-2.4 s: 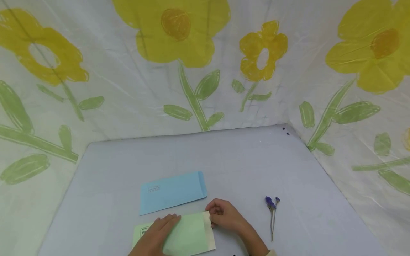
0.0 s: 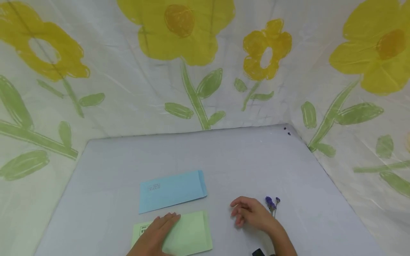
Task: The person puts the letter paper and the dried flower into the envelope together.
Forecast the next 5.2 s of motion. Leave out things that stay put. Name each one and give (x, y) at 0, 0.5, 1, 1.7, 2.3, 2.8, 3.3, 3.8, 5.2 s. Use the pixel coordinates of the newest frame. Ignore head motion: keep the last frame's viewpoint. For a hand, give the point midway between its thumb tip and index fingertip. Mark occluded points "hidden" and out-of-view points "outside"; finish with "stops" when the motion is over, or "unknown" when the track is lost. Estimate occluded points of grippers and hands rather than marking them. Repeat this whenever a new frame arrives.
dried purple flower sprig: (273, 211) (273, 211) (276, 214) (276, 212) (236, 203) (226, 210) (219, 215) (213, 222) (208, 225)
right hand: (231, 210) (265, 199) (268, 201) (267, 199) (246, 198) (238, 210) (232, 216) (225, 219) (211, 227)

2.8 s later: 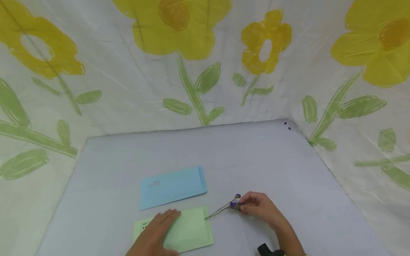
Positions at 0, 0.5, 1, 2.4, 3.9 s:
dried purple flower sprig: (226, 207) (219, 211) (213, 219) (208, 222) (206, 223)
right hand: (238, 207) (232, 212) (225, 216) (211, 223) (208, 220)

